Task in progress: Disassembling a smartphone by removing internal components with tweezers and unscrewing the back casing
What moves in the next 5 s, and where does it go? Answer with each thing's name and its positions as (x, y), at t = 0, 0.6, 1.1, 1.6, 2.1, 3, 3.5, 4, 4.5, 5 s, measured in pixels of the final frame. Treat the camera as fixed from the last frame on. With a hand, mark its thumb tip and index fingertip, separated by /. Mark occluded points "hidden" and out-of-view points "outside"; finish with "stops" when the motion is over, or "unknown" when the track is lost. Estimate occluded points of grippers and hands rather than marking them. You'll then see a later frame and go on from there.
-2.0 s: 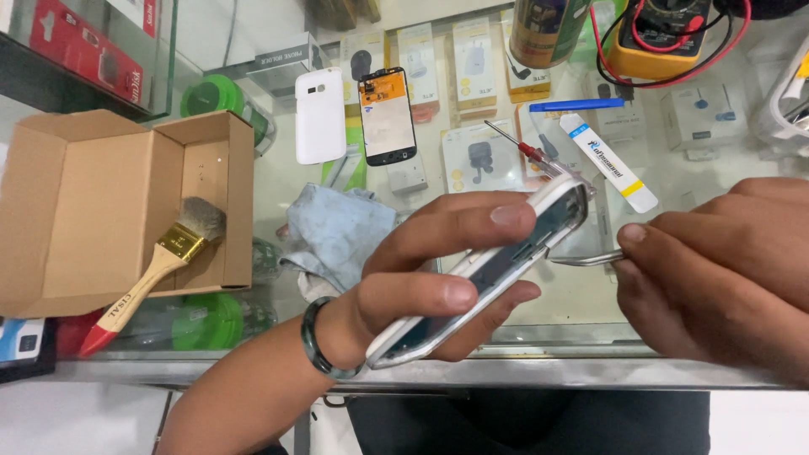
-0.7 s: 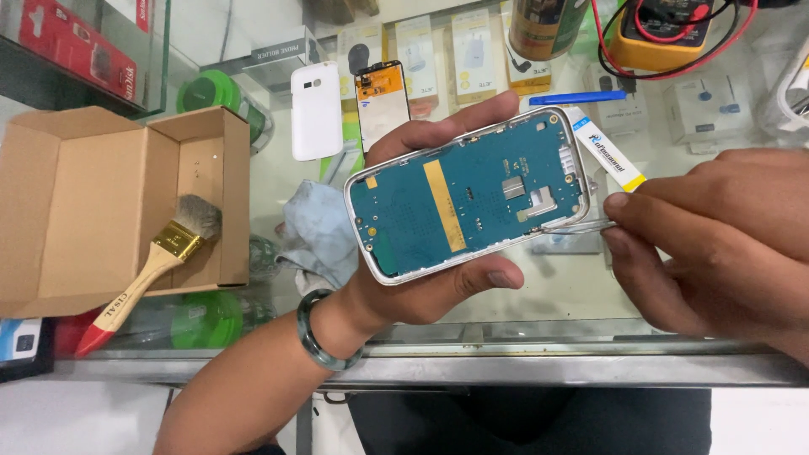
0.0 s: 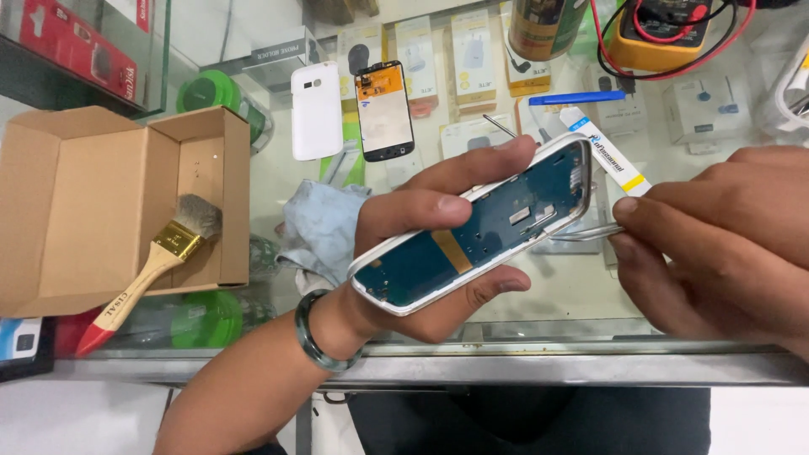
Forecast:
white smartphone with exposed teal circuit board: (474, 227) (495, 259) (496, 263) (496, 257) (478, 246) (471, 233) (466, 238) (466, 229) (465, 165) (477, 169)
curved metal tweezers: (600, 231) (590, 240) (590, 237) (590, 236) (599, 241) (625, 236) (632, 231) (689, 212) (622, 208) (601, 217)
left hand: (512, 286)/(465, 214) (516, 288)/(480, 273) (518, 286)/(477, 280) (517, 283)/(476, 274) (520, 299)/(464, 242) (511, 294)/(458, 212) (507, 301)/(446, 214) (505, 298)/(447, 188) (432, 196)/(449, 88) (425, 174)/(458, 90)
right hand: (616, 242)/(621, 204) (605, 248)/(611, 216) (601, 251)/(610, 215) (600, 248)/(616, 217) (611, 253)/(622, 214) (644, 255)/(659, 198) (650, 247)/(671, 197) (696, 225)/(699, 154) (634, 217)/(640, 170) (616, 234)/(626, 175)

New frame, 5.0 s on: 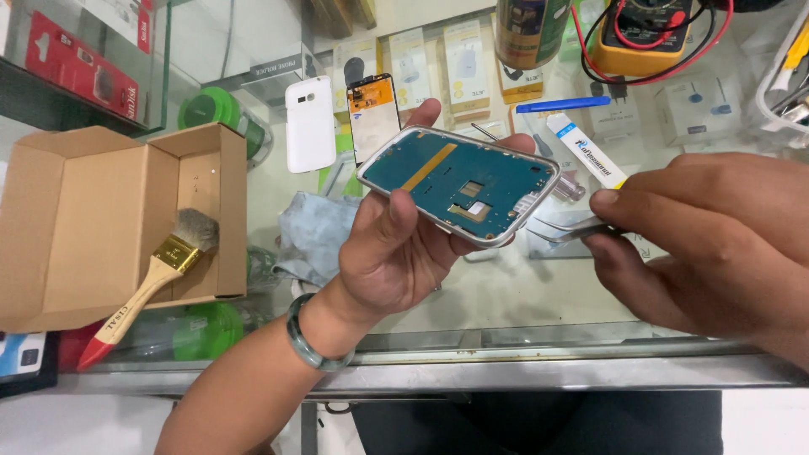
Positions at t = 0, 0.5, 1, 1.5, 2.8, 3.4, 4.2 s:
white smartphone with exposed teal circuit board: (459, 185) (465, 188) (473, 275) (477, 268) (512, 259) (508, 248) (517, 242)
curved metal tweezers: (582, 229) (578, 238) (707, 166) (687, 237) (741, 293) (715, 261) (698, 213)
left hand: (405, 192)/(439, 108) (413, 193)/(443, 106) (408, 259)/(521, 193) (436, 307)/(507, 198) (508, 335)/(430, 225) (504, 323)/(428, 226) (511, 328)/(442, 225)
right hand: (597, 245)/(603, 188) (591, 256)/(596, 199) (698, 196)/(636, 153) (611, 243)/(604, 241) (638, 265)/(632, 242) (625, 235)/(626, 219) (604, 208)/(608, 209)

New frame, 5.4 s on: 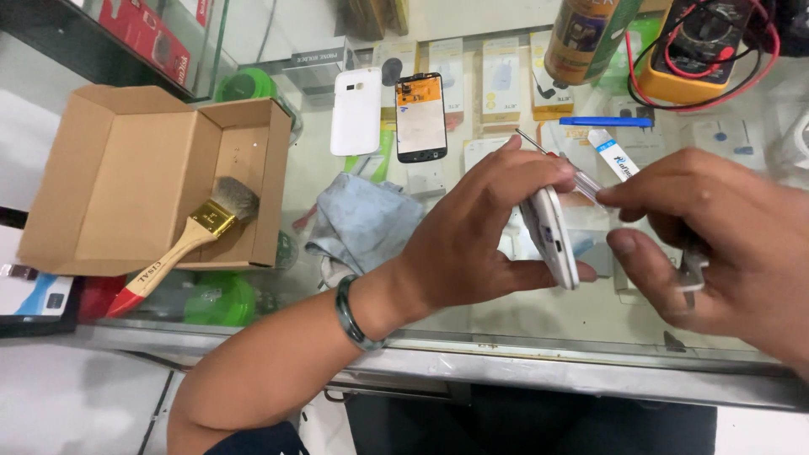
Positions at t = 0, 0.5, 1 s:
white smartphone with exposed teal circuit board: (551, 235) (570, 237) (569, 234)
curved metal tweezers: (691, 265) (707, 293) (699, 300)
left hand: (585, 280)/(559, 175) (590, 262)/(589, 177) (587, 254)/(594, 176)
right hand: (619, 233)/(606, 190) (623, 277)/(601, 220) (611, 277)/(598, 226)

